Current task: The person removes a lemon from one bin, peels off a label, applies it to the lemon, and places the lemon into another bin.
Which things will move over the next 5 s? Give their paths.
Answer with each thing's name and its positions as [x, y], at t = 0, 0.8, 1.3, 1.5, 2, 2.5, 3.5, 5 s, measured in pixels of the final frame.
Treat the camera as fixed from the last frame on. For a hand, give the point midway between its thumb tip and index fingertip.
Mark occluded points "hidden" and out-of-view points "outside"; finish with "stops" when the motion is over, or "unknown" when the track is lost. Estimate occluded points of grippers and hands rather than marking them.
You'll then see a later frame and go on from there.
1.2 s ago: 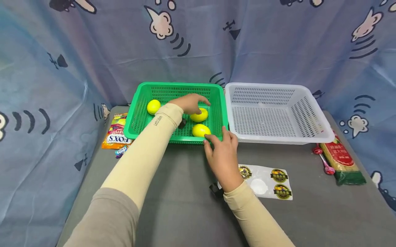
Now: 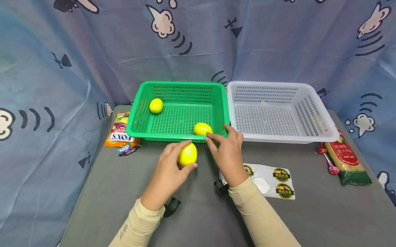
yellow lemon: [187, 154] [195, 163] [195, 163] [195, 163] [195, 163] [203, 163] [209, 163] [202, 152]
white sticker sheet: [259, 180] [259, 180] [259, 188] [252, 191] [258, 182] stops
round black and gold sticker: [229, 168] [229, 168] [230, 181] [228, 185] [241, 187] [220, 167] [209, 163] [200, 151]
round black and gold sticker: [248, 170] [248, 170] [244, 177] [242, 180] [247, 178] stops
round black and gold sticker: [237, 184] [237, 184] [241, 197] [239, 202] [243, 196] stops
left hand: [201, 153] [235, 170] [235, 178] [234, 184] [214, 167] [213, 161] [211, 153] [215, 146]
right hand: [214, 137] [254, 158] [247, 177] [244, 184] [254, 188] [234, 169] [226, 163] [276, 133]

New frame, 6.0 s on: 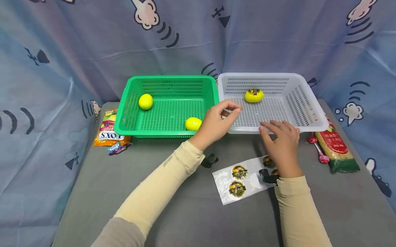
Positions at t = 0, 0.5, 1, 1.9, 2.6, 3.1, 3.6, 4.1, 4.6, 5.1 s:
yellow lemon: [194, 124] [194, 124] [194, 124] [191, 108] [194, 165] stops
white sticker sheet: [250, 178] [250, 178] [250, 178] [250, 178] [250, 178] [246, 179] [240, 179] [232, 168] [235, 166] [234, 174]
round black and gold sticker: [239, 172] hidden hidden hidden hidden [238, 172] [233, 171] [228, 165] [238, 165] [235, 163]
round black and gold sticker: [237, 189] [237, 189] hidden hidden hidden [235, 189] [228, 187] [226, 183] [225, 180] [234, 187]
left hand: [247, 111] [195, 155] [182, 106] [205, 109] [205, 160] [237, 175] [236, 171] [231, 167] [230, 163] [207, 157]
right hand: [268, 126] [226, 124] [209, 133] [209, 133] [208, 132] [245, 141] [248, 164] [244, 164] [251, 166] [248, 164]

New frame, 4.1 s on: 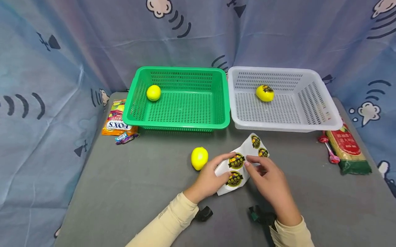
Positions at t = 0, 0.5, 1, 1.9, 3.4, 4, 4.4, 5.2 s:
yellow lemon: [199, 158] [199, 158] [200, 157] [206, 151] [196, 158] [199, 159] [192, 157] [259, 104]
white sticker sheet: [243, 163] [248, 161] [249, 169] stops
round black and gold sticker: [236, 161] [246, 162] [244, 159] [210, 154] [198, 159] [202, 160] [191, 156] [257, 99]
round black and gold sticker: [234, 179] [233, 176] [243, 184] stops
left hand: [239, 163] [238, 159] [214, 152] [209, 144] [199, 152] [204, 152] [196, 147] [272, 96]
right hand: [253, 160] [260, 163] [257, 161] [224, 153] [206, 153] [205, 155] [244, 134] [269, 124]

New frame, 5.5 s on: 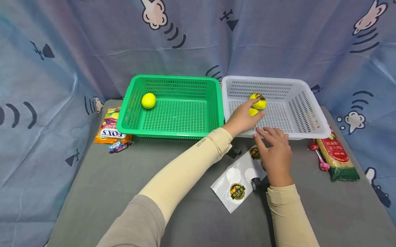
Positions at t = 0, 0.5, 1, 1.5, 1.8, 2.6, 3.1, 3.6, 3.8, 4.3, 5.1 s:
yellow lemon: [148, 101] [148, 101] [148, 101] [153, 103] [152, 100] [168, 91] [184, 162] [195, 166] stops
white sticker sheet: [244, 177] [244, 177] [244, 177] [244, 177] [244, 177] [244, 177] [244, 177] [244, 177] [243, 179] [238, 168] [246, 174]
round black and gold sticker: [237, 191] [237, 191] [237, 191] [237, 191] [237, 191] [237, 191] [237, 191] [237, 191] [238, 191] [230, 184] [240, 188]
left hand: [268, 107] [215, 152] [166, 109] [164, 104] [165, 99] [182, 94] [202, 162] [224, 174] [243, 186] [238, 181] [245, 186]
right hand: [263, 132] [247, 120] [204, 132] [204, 133] [204, 132] [204, 133] [204, 132] [234, 127] [251, 141] [248, 171] [256, 187]

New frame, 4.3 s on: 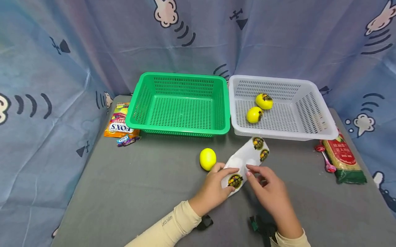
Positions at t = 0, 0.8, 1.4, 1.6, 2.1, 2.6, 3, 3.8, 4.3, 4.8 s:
yellow lemon: [208, 159] [208, 159] [208, 159] [208, 159] [208, 158] [208, 157] [208, 157] [210, 157] [206, 156] [198, 155]
white sticker sheet: [244, 165] [253, 171] [258, 176] [262, 174] [254, 171] stops
round black and gold sticker: [235, 181] [245, 186] [257, 184] [260, 184] [240, 171] [217, 159] [212, 160] [215, 161] [211, 160] [196, 157]
left hand: [243, 179] [250, 184] [252, 188] [251, 188] [221, 157] [217, 151] [213, 150] [211, 149] stops
right hand: [253, 169] [261, 185] [271, 185] [275, 184] [255, 172] [231, 160] [229, 158] [217, 150] [214, 153] [212, 158]

